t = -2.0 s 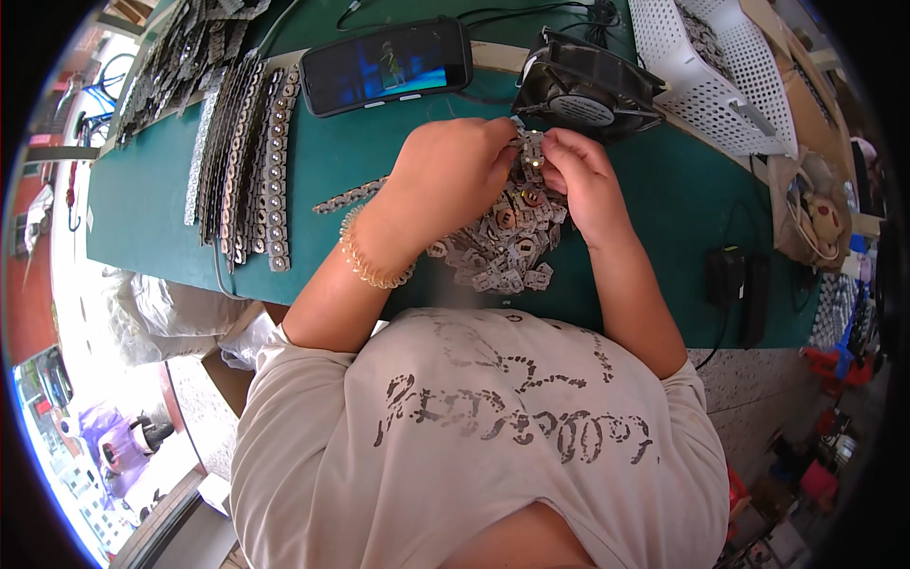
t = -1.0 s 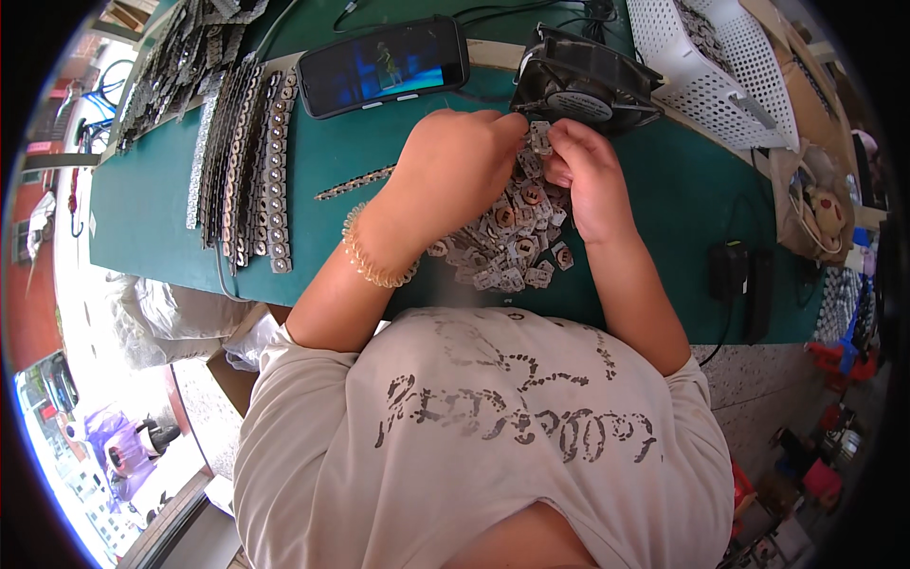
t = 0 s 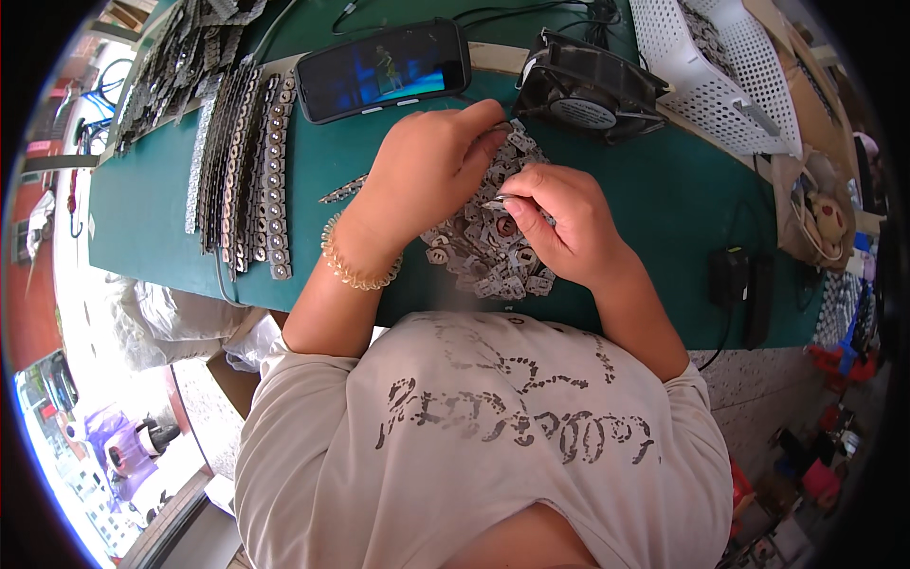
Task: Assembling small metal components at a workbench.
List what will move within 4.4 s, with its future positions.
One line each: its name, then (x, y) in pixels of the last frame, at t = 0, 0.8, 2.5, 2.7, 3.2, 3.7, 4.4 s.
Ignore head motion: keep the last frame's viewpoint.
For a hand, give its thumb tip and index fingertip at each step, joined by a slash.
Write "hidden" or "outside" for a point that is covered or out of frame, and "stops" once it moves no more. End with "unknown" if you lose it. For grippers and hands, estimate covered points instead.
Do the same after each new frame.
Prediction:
perforated metal strip: (347, 189) (363, 177) (367, 163) (369, 162) (372, 168) (358, 181) (365, 197)
small square metal component: (503, 201) (540, 168) (550, 170) (550, 179) (553, 193) (547, 162) (548, 148)
left hand: (498, 140)/(492, 130) (514, 179)/(515, 165) (510, 177)/(519, 163) (512, 186)/(523, 172) (516, 197)/(525, 187) (506, 172)/(516, 150) (515, 161)/(514, 147)
right hand: (509, 202)/(510, 196) (541, 168)/(548, 162) (542, 173)/(546, 174) (546, 178)/(546, 181) (550, 187)/(547, 191) (549, 158)/(543, 156) (554, 141)/(551, 162)

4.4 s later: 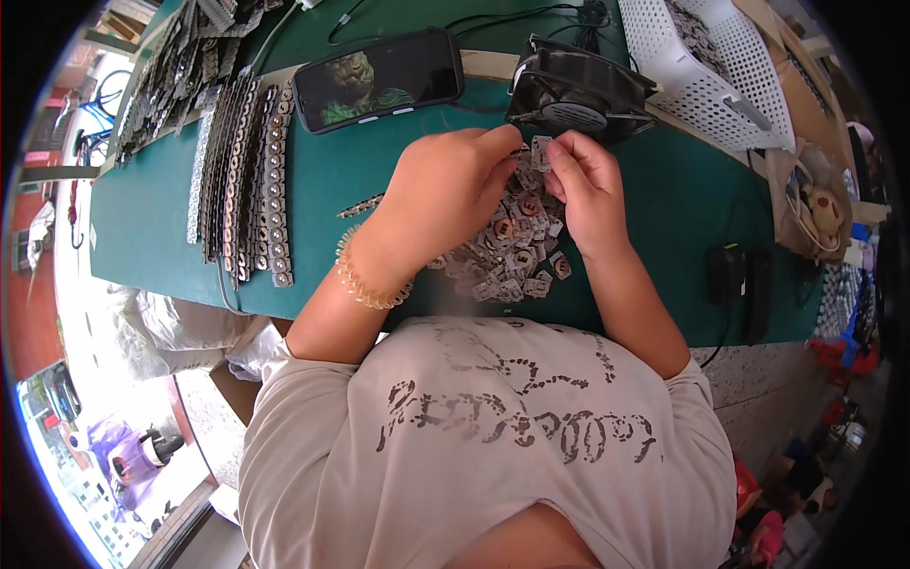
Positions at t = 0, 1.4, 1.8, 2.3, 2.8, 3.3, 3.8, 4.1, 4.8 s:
small square metal component: (542, 152) (535, 143) (533, 146) (536, 147) (526, 162) (561, 148) (533, 172) (531, 176) (533, 183)
left hand: (509, 166)/(508, 152) (508, 154)/(501, 141) (502, 155)/(500, 145) (502, 160)/(502, 150) (525, 185)/(517, 141) (518, 185)/(504, 151) (511, 188)/(505, 171) (508, 191)/(511, 175) (520, 201)/(511, 190)
right hand: (547, 145)/(545, 165) (539, 132)/(538, 147) (538, 135)/(539, 149) (542, 134)/(543, 154) (530, 161)/(530, 176) (572, 136)/(556, 156) (529, 170)/(540, 175) (527, 177)/(539, 181) (527, 182)/(541, 194)

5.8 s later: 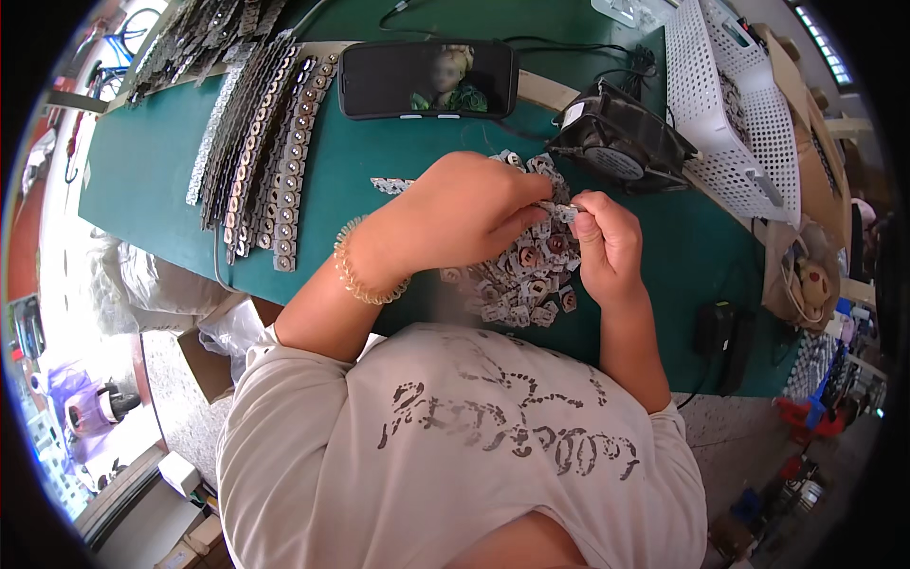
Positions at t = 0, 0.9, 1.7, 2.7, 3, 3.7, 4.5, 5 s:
perforated metal strip: (394, 185) (402, 193) (408, 196) (261, 117) (231, 146) (399, 191) (395, 196) (167, 101)
small square metal component: (569, 213) (575, 230) hidden (600, 204) (593, 207) (566, 194) (564, 195) (577, 188)
left hand: (532, 217)/(536, 203) (532, 238)/(541, 231) (544, 267)/(541, 259) (148, 108)/(185, 59) (209, 135)/(237, 74) (543, 203)/(530, 195) (539, 200)/(528, 190) (111, 43)/(195, 20)
right hand: (569, 210)/(570, 207) (572, 231)/(569, 235) unknown

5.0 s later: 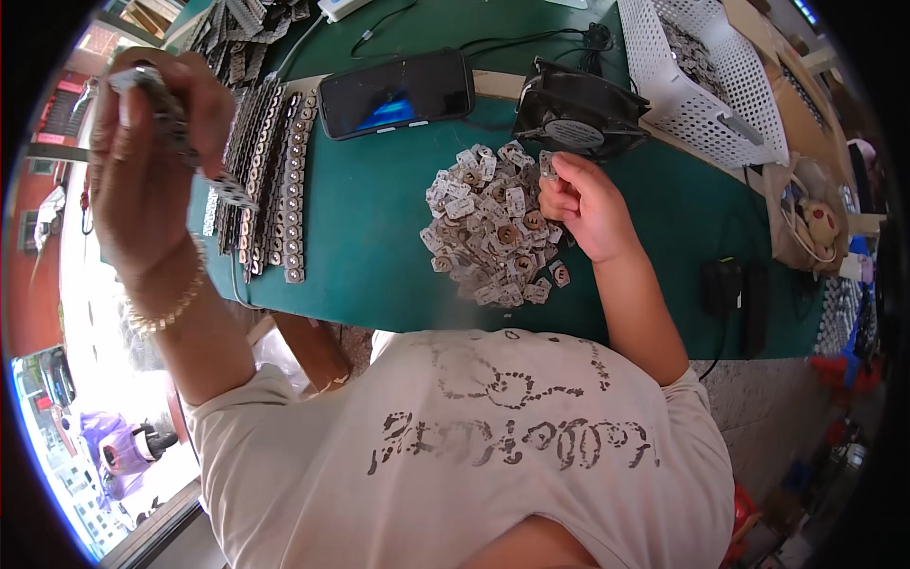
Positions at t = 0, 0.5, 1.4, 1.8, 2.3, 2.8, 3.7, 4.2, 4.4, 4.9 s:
perforated metal strip: (178, 135) (142, 96) (387, 185) (388, 184) (401, 188) (411, 176) (399, 190) (391, 193) stops
small square metal component: (547, 165) (546, 164) (545, 174) (546, 176) (561, 172) (554, 180) (550, 185) (537, 195) (530, 206) (531, 195)
left hand: (133, 100)/(187, 82) (82, 76)/(131, 29) (516, 181)/(506, 174) (517, 182)/(514, 172) (527, 187)/(522, 168) (537, 204)/(537, 166) (523, 219)/(518, 193) (519, 215)/(520, 190) (520, 216)/(515, 185) (521, 210)/(520, 174)
right hand: (561, 156)/(568, 186) (552, 155)/(563, 183) (553, 165)/(557, 195) (552, 166)/(559, 196) (562, 166)/(572, 194) (560, 163)/(550, 185) (544, 181)/(553, 192) (527, 198)/(546, 206) (524, 207)/(552, 214) (527, 195)/(534, 197)

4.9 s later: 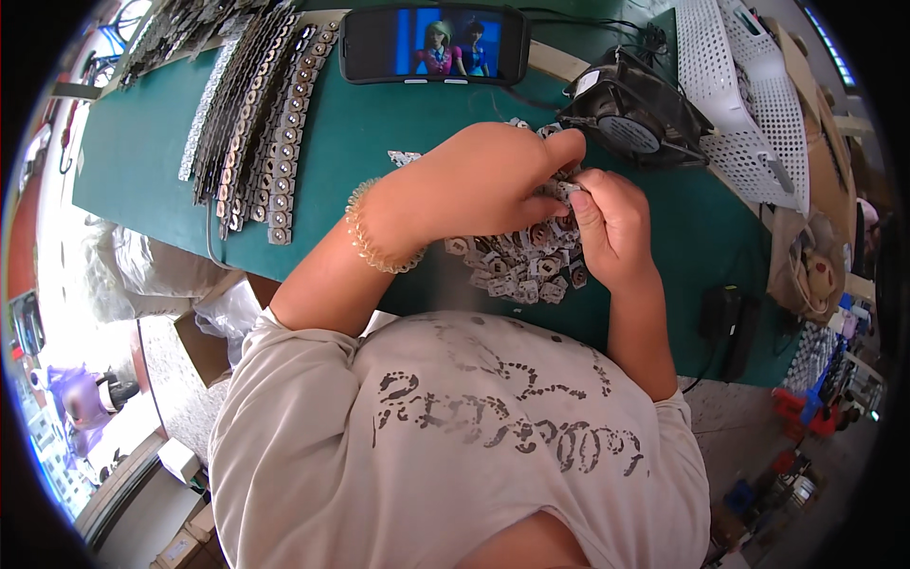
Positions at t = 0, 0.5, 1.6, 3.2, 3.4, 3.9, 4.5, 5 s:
perforated metal strip: (407, 158) (556, 209) (559, 147) (555, 180) (551, 189) (562, 189) (549, 155) (565, 156)
small square metal component: (572, 189) (590, 214) (585, 151) (579, 179) (569, 188) (587, 199) (603, 165) (584, 160)
left hand: (559, 204)/(567, 165) (559, 222)/(564, 211) (549, 156)/(546, 140) (552, 202)/(561, 174) (542, 202)/(548, 183) (568, 207)/(555, 200) (546, 168)/(547, 152) (548, 165)/(551, 156)
right hand: (570, 189)/(573, 191) (593, 202)/(585, 219) (594, 139)/(592, 168) (579, 178)/(587, 197) (565, 191)/(580, 202) (602, 186)/(587, 213) (615, 159)/(606, 180) (598, 147)/(582, 171)

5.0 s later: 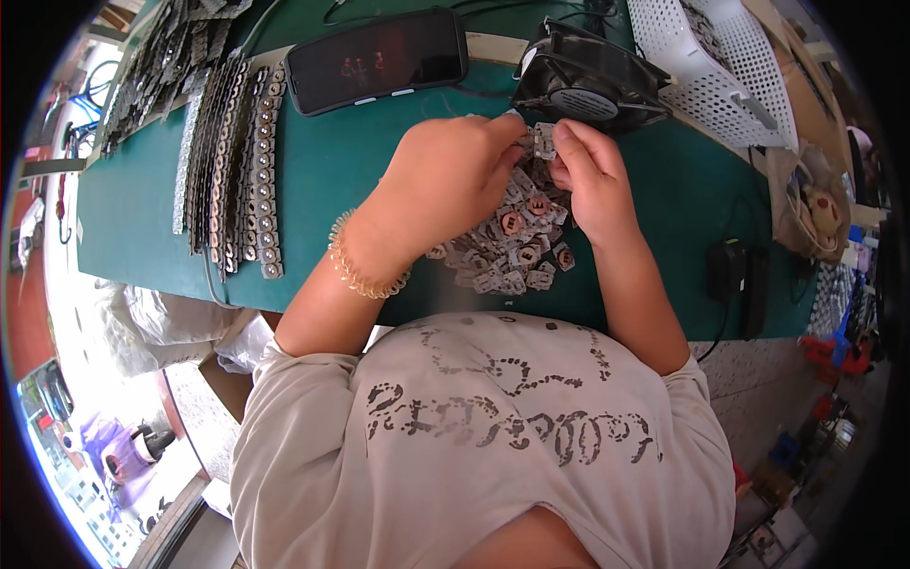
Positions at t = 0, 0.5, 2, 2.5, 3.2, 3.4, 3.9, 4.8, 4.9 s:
perforated metal strip: (523, 141) (522, 140) (519, 162) (501, 168) (509, 172) (509, 170) (517, 177) (522, 180) (520, 163)
small square metal component: (545, 141) (544, 140) (544, 148) (540, 159) (546, 161) (544, 163) (540, 169) (543, 173) (551, 165)
left hand: (507, 154)/(509, 144) (509, 152)/(507, 140) (536, 183)/(534, 133) (524, 193)/(503, 159) (528, 194)/(509, 170) (522, 188)/(503, 164) (527, 196)/(507, 172) (527, 193)/(524, 165) (515, 180)/(519, 152)
right hand: (555, 124)/(546, 152) (557, 121)/(539, 141) (544, 133)/(528, 152) (539, 157)/(548, 172) (541, 155)/(550, 171) (542, 161)/(554, 178) (534, 167)/(552, 181) (531, 175)/(542, 178) (547, 162)/(554, 172)

